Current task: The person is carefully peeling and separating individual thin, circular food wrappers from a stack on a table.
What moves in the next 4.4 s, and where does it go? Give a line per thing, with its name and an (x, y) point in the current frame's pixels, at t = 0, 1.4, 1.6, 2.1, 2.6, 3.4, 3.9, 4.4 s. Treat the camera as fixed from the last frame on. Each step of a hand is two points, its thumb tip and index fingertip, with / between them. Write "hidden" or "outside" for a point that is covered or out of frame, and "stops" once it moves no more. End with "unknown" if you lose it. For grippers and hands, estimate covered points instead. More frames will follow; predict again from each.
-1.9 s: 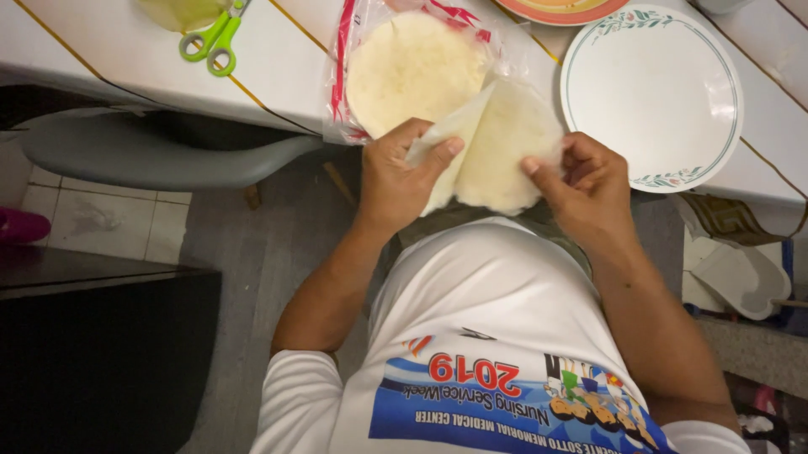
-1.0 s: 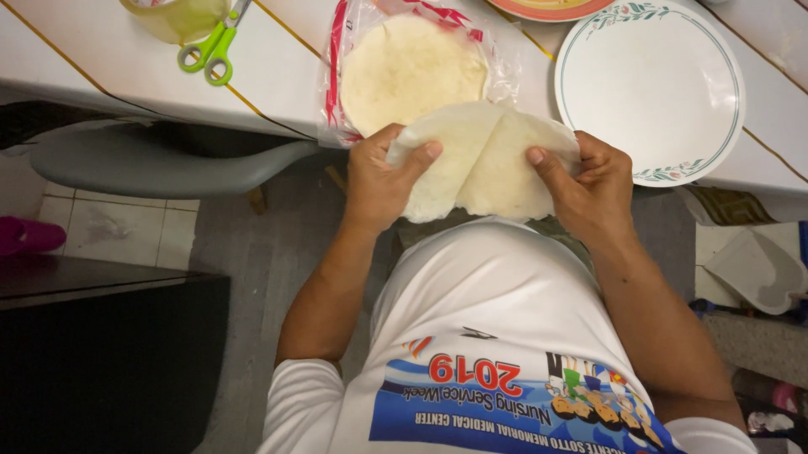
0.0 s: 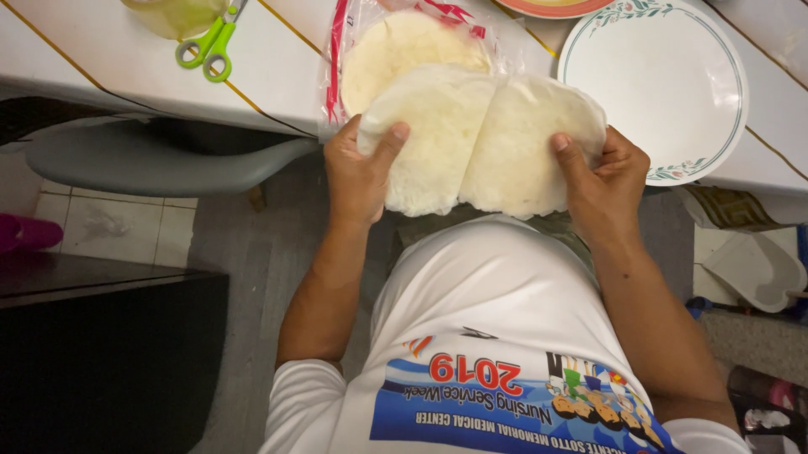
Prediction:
thin round food wrapper: (427, 136) (415, 88) (414, 84) (417, 82) (410, 83) (401, 83) stops
thin round food wrapper: (534, 146) (573, 118) (575, 119) (580, 121) (606, 119) (498, 98) (473, 89) (482, 101)
left hand: (407, 121)/(396, 122) (373, 81)/(368, 71) (373, 73)/(367, 59) (375, 69)/(371, 53) (366, 70)/(362, 68) (487, 138)/(482, 104) (485, 147)/(481, 113) (479, 147)/(482, 138)
right hand: (557, 131)/(560, 142) (611, 118)/(612, 108) (613, 116)/(613, 109) (618, 119)/(619, 113) (634, 116)/(636, 117) (516, 112)/(514, 117) (490, 161)/(498, 112) (499, 160)/(503, 123)

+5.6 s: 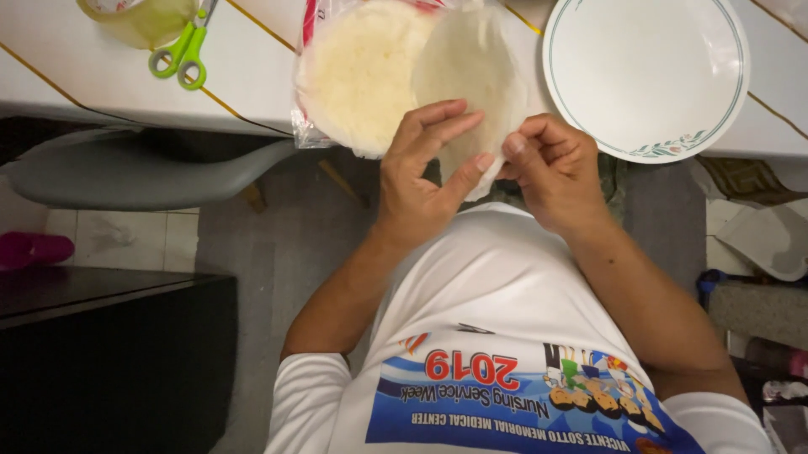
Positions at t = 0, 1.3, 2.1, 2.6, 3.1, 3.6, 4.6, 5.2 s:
thin round food wrapper: (470, 96) (461, 110) (467, 114) (468, 113) (467, 113) (468, 110) (462, 120) (462, 132)
left hand: (492, 158)/(477, 112) (484, 150)/(480, 144) (497, 153)/(485, 136) (495, 151)/(493, 147) (491, 150)/(489, 146) (492, 145)/(490, 142) (490, 143)/(489, 137) (488, 154)/(488, 149)
right hand: (512, 140)/(509, 144) (499, 161)/(498, 148) (510, 142)/(510, 153) (512, 140)/(514, 144) (517, 139)/(524, 146) (514, 139)/(525, 135) (511, 136)/(514, 135) (517, 136)/(514, 132)

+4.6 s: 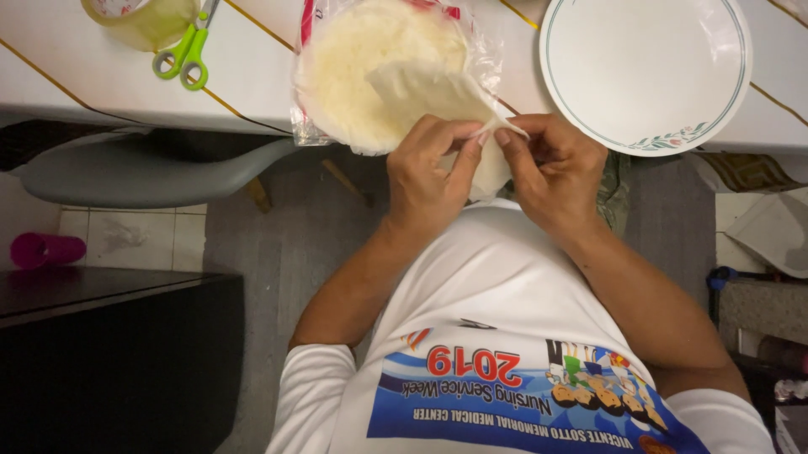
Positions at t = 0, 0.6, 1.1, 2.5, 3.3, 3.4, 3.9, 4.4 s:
thin round food wrapper: (454, 113) (455, 125) (446, 122) (456, 136) stops
left hand: (482, 135)/(480, 129) (481, 147)/(480, 141) (478, 140)/(480, 133) (478, 144)/(475, 137) (477, 143)/(475, 140) (474, 141)/(472, 138) (488, 155)/(467, 156) (480, 154)/(463, 166)
right hand: (504, 129)/(508, 127) (509, 128)/(507, 125) (501, 137)/(494, 139) (498, 143)/(489, 114) (508, 130)/(500, 135) (511, 128)/(504, 134) stops

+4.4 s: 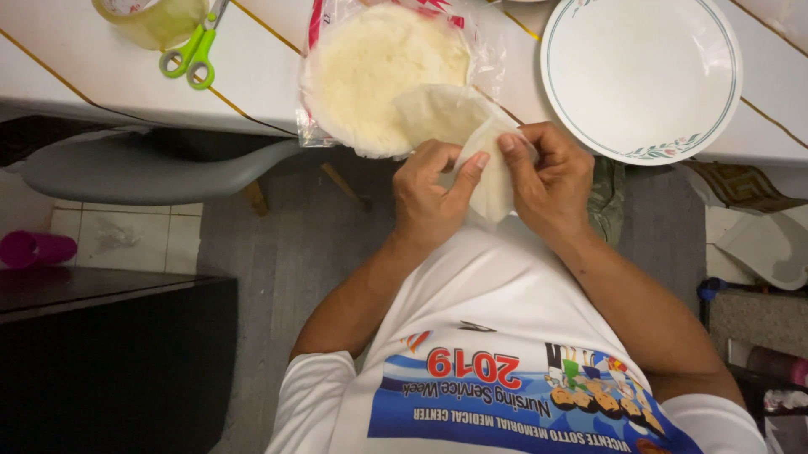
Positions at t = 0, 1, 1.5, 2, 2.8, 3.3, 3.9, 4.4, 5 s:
thin round food wrapper: (467, 139) (474, 128) (470, 131) (465, 131) (464, 135) (468, 118) (472, 101) (469, 109) (472, 113)
left hand: (485, 156)/(468, 168) (486, 160)/(465, 164) (468, 158)/(456, 176) (465, 155)/(453, 170) (453, 158)/(444, 170) (447, 144)/(427, 161) (478, 124)/(439, 132) (456, 129)/(415, 143) (452, 131)/(413, 146)
right hand: (511, 135)/(511, 143) (507, 148)/(511, 167) (507, 138)/(512, 160) (495, 143)/(499, 164) (499, 137)/(498, 150) (513, 127)/(525, 153) (498, 105)/(507, 133) (481, 131)/(489, 138) (488, 138)/(493, 131)

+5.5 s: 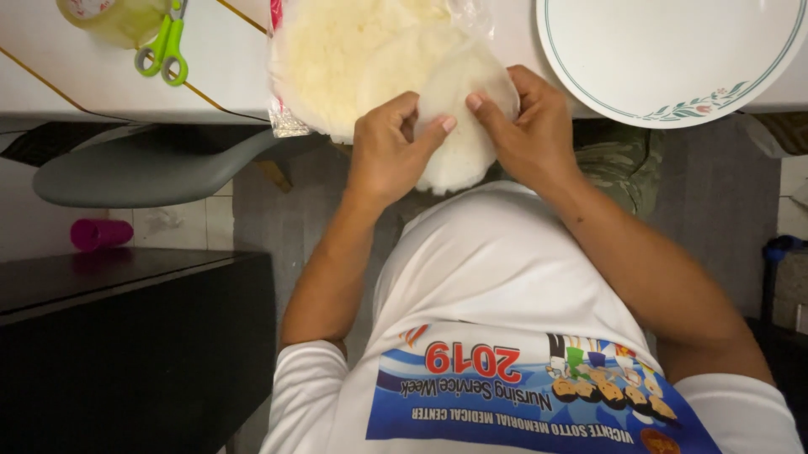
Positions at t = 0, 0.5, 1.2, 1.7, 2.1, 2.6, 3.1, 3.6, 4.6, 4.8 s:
thin round food wrapper: (452, 106) (452, 114) (440, 114) (444, 113) (441, 114) (433, 119) (429, 122) (437, 144) stops
left hand: (451, 119)/(413, 140) (426, 102)/(430, 101) (419, 126)/(430, 120) (409, 104)/(402, 122) (420, 102)/(416, 96) (433, 107)/(430, 109) (410, 116)/(413, 109) (427, 109)/(422, 101) (432, 118)/(423, 113) (427, 120)/(424, 116)
right hand: (473, 96)/(483, 103) (483, 91)/(484, 97) (460, 95)/(470, 93) (484, 86)/(490, 110) (475, 94)/(470, 99) (457, 91)/(464, 101) (456, 96)/(462, 104) (443, 118)/(446, 119) (455, 108)/(456, 119) (445, 113)/(452, 116)

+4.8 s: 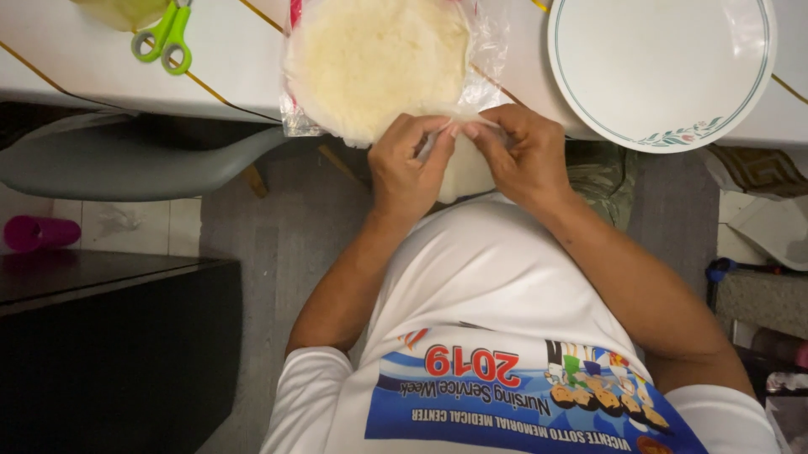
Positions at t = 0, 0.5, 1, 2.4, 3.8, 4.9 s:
thin round food wrapper: (462, 149) (459, 147) (458, 155) (455, 150) (454, 134) (451, 108)
left hand: (455, 127)/(453, 123) (444, 129)/(443, 122) (455, 129)/(443, 119) (446, 132)/(437, 130) (426, 104)/(423, 107) (431, 65)/(423, 76)
right hand: (470, 122)/(475, 125) (489, 121)/(484, 130) (468, 143)/(471, 138) (475, 131)/(470, 135) (498, 101)/(502, 119) (498, 51)/(520, 98)

